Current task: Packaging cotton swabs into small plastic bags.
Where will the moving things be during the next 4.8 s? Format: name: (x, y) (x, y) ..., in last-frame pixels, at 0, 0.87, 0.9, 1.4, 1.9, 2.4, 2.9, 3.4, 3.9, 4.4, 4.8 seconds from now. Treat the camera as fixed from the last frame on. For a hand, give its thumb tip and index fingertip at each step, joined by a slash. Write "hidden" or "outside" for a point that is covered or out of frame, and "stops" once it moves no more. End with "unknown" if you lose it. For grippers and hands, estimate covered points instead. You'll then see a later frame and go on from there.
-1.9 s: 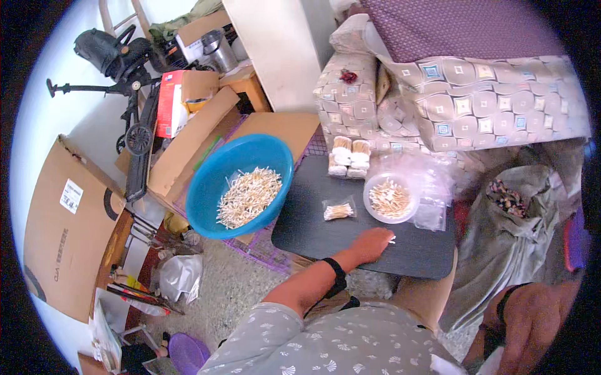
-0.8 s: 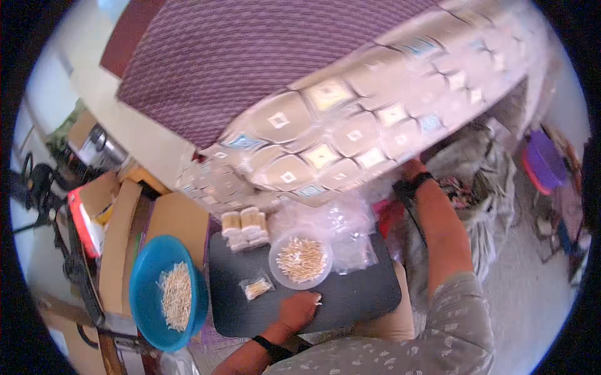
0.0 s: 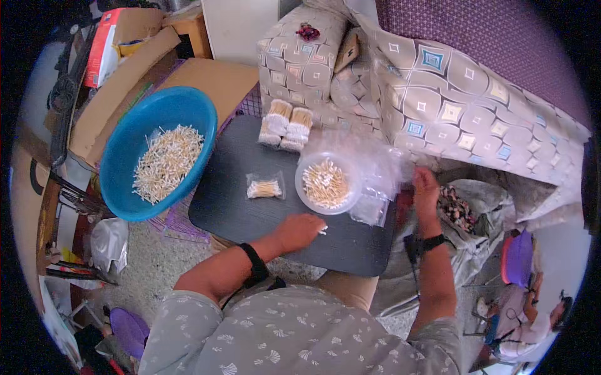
small bunch of cotton swabs: (322, 230) (326, 228) (326, 228) (325, 228) (308, 209) (304, 211) (303, 213) (297, 222) (299, 213) (291, 213) (300, 216)
single cotton swab: hidden hidden hidden (347, 179) (331, 209) (317, 220) (316, 222) (320, 222) (309, 226) (305, 226) hidden
left hand: (316, 231)/(317, 228) (321, 229)/(321, 225) (322, 229)/(322, 226) (321, 229)/(321, 224) (314, 215)/(318, 216) (317, 216)/(323, 215) (317, 217)/(321, 218) (308, 226)/(308, 230) (310, 216)/(316, 221) (305, 218)/(311, 220) (308, 220)/(309, 227)
right hand: (413, 174)/(413, 170) (326, 173)/(329, 168) (326, 173)/(329, 169) (342, 179)/(344, 175) (341, 214)/(333, 214) (320, 225)/(314, 223) (318, 226)/(314, 224) (316, 228)/(314, 227) (306, 231)/(306, 232) (305, 232)/(309, 232) (305, 231)/(310, 227)

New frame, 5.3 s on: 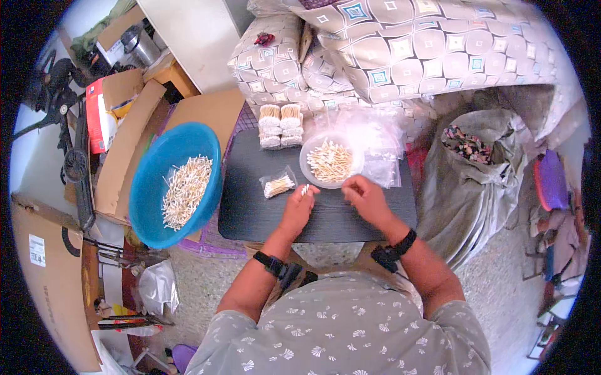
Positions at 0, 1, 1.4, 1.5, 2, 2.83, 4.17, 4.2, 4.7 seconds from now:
small bunch of cotton swabs: (305, 190) (324, 198) (322, 198) (314, 192) (310, 190) (314, 195) stops
single cotton swab: hidden (353, 139) (374, 154) (360, 165) (333, 196) (334, 202) stops
left hand: (310, 191)/(316, 196) (325, 202)/(326, 198) (322, 200)/(323, 196) (318, 193)/(321, 190) (324, 189)/(329, 187) (330, 195)/(336, 194) (332, 196)/(337, 199) stops
right hand: (345, 190)/(346, 187) (354, 149)/(352, 144) (363, 156)/(363, 154) (359, 167)/(360, 167) (336, 202)/(335, 199) (336, 205)/(335, 202) (331, 208)/(333, 209) (331, 208)/(334, 208) (331, 210)/(336, 200)

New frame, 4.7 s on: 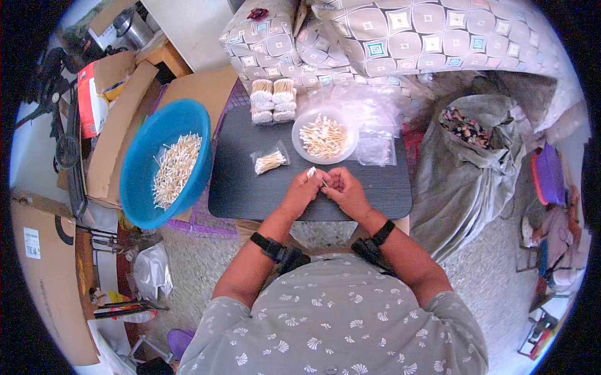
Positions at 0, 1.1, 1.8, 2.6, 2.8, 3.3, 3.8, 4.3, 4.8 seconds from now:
small bunch of cotton swabs: (311, 172) (309, 176) (310, 175) (293, 167) (295, 170) (296, 173) (307, 178) (300, 173) (300, 174)
single cotton swab: hidden hidden (335, 124) (314, 177) (312, 181) (314, 181) (329, 174) (317, 179) (313, 178)
left hand: (322, 174)/(328, 181) (310, 178)/(312, 173) (311, 178)/(313, 172) (304, 165)/(311, 169) (309, 169)/(313, 173) (312, 175)/(313, 176) (318, 184)/(316, 183) (313, 172)/(320, 173) (314, 174)/(321, 174)
right hand: (324, 188)/(329, 178) (335, 140)/(338, 134) (335, 128)/(336, 125) (316, 186)/(313, 185) (313, 187)/(313, 188) (313, 185)/(317, 186) (325, 176)/(325, 177) (316, 185)/(319, 185) (314, 185)/(320, 184)

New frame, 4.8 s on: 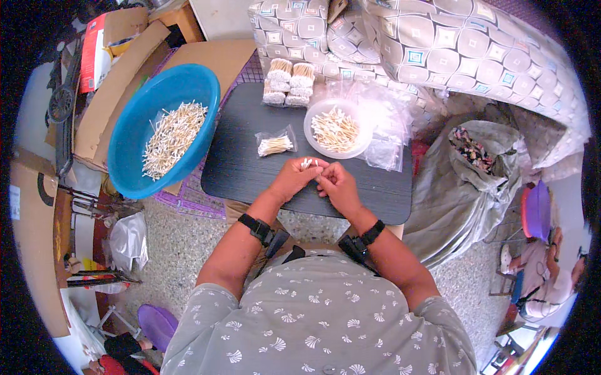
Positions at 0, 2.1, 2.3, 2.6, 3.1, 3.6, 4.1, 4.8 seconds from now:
single cotton swab: hidden hidden hidden hidden hidden hidden (343, 132) (312, 167)
left hand: (321, 167)/(327, 167) (309, 159)/(309, 156) (311, 159)/(311, 157) (312, 161)/(312, 157) (319, 166)/(320, 161) (316, 167)/(317, 163) (313, 163)/(315, 161) (310, 156)/(316, 160)

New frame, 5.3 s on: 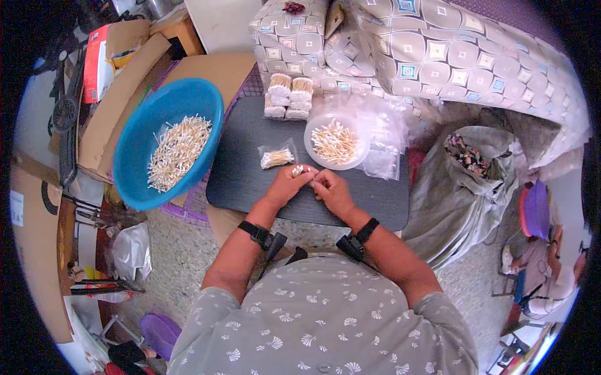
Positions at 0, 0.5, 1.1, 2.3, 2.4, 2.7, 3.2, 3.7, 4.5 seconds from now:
single cotton swab: (313, 179) (328, 178) (314, 178) hidden hidden hidden hidden hidden hidden
single cotton swab: hidden hidden hidden hidden hidden hidden hidden (337, 168) (319, 181)
left hand: (312, 175)/(316, 175) (311, 176)/(309, 182) (311, 168)/(318, 171) (302, 166)/(306, 176) (300, 165)/(305, 175) (301, 167)/(309, 174) (309, 168)/(314, 173) (306, 165)/(312, 170) (318, 175)/(322, 178)
right hand: (311, 184)/(315, 184) (321, 179)/(321, 179) (314, 184)/(315, 183) (319, 183)/(321, 181) (321, 180)/(323, 178) (344, 141)/(344, 135) (354, 137)/(358, 135) (337, 166)/(340, 169) (318, 186)/(322, 187)

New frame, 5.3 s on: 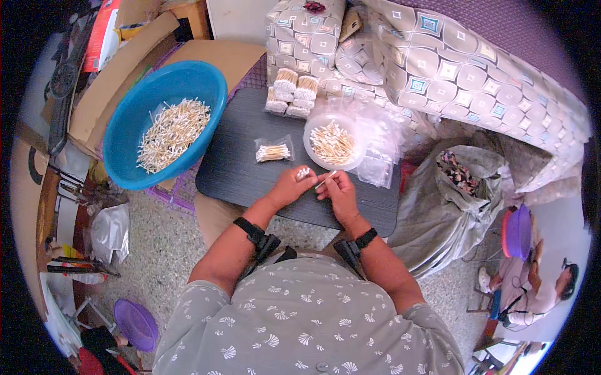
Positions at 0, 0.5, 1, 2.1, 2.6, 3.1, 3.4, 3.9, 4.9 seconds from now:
small bunch of cotton swabs: (302, 173) (296, 169) (301, 173) (296, 166) (296, 164) (294, 164) (294, 164) (295, 168) (297, 170)
single cotton swab: (326, 180) (310, 182) (311, 183) hidden hidden hidden hidden hidden hidden
single cotton swab: hidden hidden hidden hidden hidden (348, 147) (317, 177) (310, 182) (323, 180)
left hand: (315, 180)/(314, 181) (309, 171)/(314, 177) (314, 177)/(315, 182) (305, 165)/(310, 170) (307, 165)/(311, 170) (304, 165)/(310, 169) (305, 163)/(311, 168) (310, 173)/(311, 174) (309, 174)/(310, 176)
right hand: (327, 178)/(325, 180) (312, 189)/(311, 188) (311, 189)/(315, 183) (340, 156)/(341, 153) (343, 155)/(345, 154) (345, 149)/(347, 149) (317, 181)/(317, 181) (309, 188)/(310, 186) (325, 178)/(322, 180)

